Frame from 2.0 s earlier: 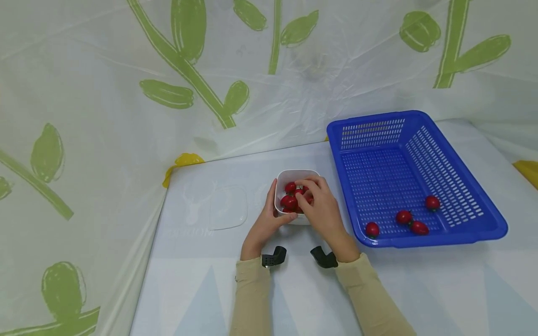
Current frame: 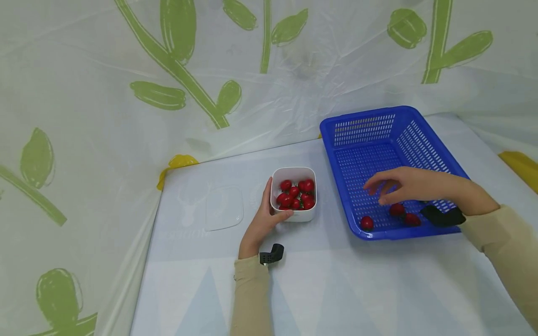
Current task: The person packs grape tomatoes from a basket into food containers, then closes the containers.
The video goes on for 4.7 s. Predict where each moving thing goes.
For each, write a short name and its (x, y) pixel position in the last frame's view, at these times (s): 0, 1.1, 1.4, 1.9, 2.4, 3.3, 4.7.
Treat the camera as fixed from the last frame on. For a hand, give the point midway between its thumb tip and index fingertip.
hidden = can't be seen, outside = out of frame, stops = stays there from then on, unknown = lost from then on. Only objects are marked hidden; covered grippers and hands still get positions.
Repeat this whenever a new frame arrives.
red grape tomato: (367, 223) (365, 222) (365, 222) (366, 216) (366, 199) (347, 173) (297, 187)
right hand: (370, 198) (362, 226) (362, 228) (361, 221) (362, 203) (341, 180) (293, 187)

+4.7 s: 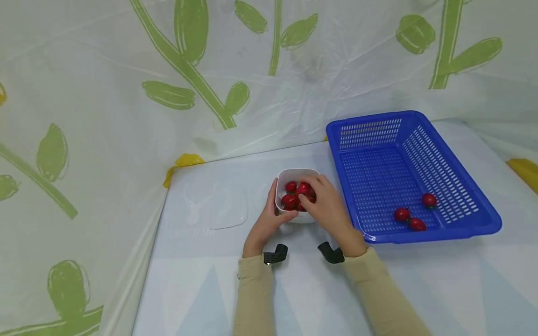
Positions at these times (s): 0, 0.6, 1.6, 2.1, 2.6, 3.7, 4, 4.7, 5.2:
red grape tomato: (402, 215) (402, 215) (402, 215) (402, 215) (402, 215) (402, 215) (402, 215) (398, 210) (394, 203)
right hand: (299, 188) (301, 192) (302, 200) (319, 222) (354, 216) (390, 210) (391, 212) (394, 218) (390, 213)

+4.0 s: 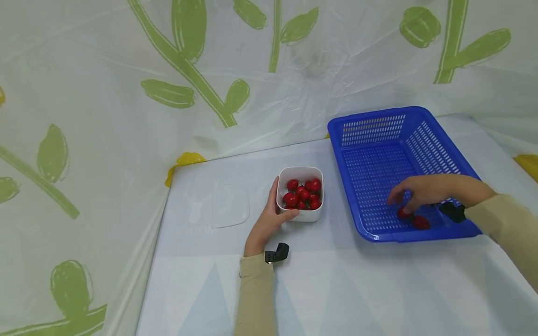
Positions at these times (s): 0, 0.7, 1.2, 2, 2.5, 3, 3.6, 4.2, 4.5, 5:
red grape tomato: (404, 214) (401, 208) (397, 202) (381, 182) (366, 172) (333, 172) (309, 171) (304, 175) (305, 176) (298, 182)
right hand: (394, 211) (397, 216) (393, 212) (375, 186) (359, 176) (328, 173) (304, 170) (299, 174) stops

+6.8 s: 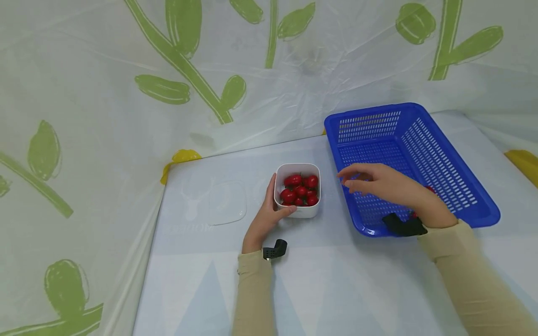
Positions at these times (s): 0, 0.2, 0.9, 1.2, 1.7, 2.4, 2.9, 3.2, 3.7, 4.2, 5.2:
red grape tomato: (430, 189) (430, 189) (430, 189) (430, 189) (423, 188) (414, 187) (410, 180) (404, 175) (385, 169) (361, 165) (302, 171)
right hand: (342, 182) (356, 182) (402, 184) (411, 187) (413, 195) (409, 192) (407, 188) (397, 176) (382, 174) (357, 165) (301, 169)

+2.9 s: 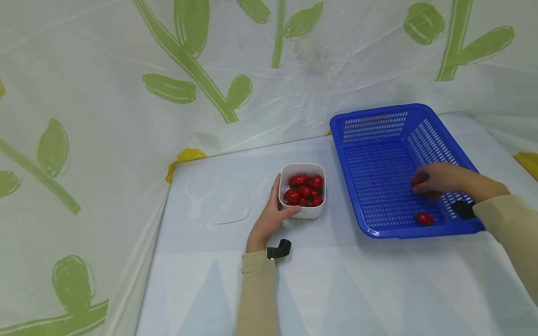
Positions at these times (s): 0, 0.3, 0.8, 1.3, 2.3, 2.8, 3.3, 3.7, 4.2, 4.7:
red grape tomato: (417, 182) (411, 176) (392, 171) (368, 167) (308, 172) (298, 173) (294, 182) (290, 184) stops
right hand: (413, 190) (404, 177) (388, 175) (364, 166) (307, 170) (295, 174) (291, 183) (293, 183) (291, 182) (286, 192)

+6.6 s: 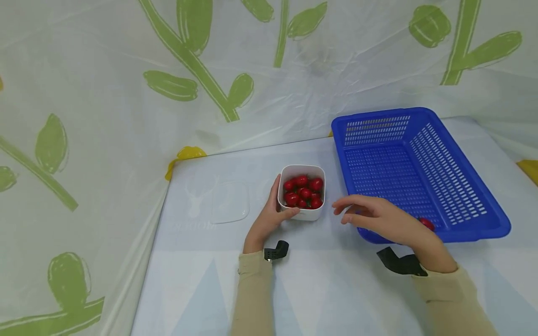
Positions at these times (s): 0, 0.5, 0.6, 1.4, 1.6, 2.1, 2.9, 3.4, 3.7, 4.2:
red grape tomato: (426, 224) (426, 224) (426, 224) (426, 224) (419, 218) (421, 220) (423, 202) (425, 197) (425, 197) (404, 195)
right hand: (338, 213) (394, 211) (403, 211) (417, 219) (413, 221) (413, 224) (419, 204) (422, 200) (422, 199) (399, 195)

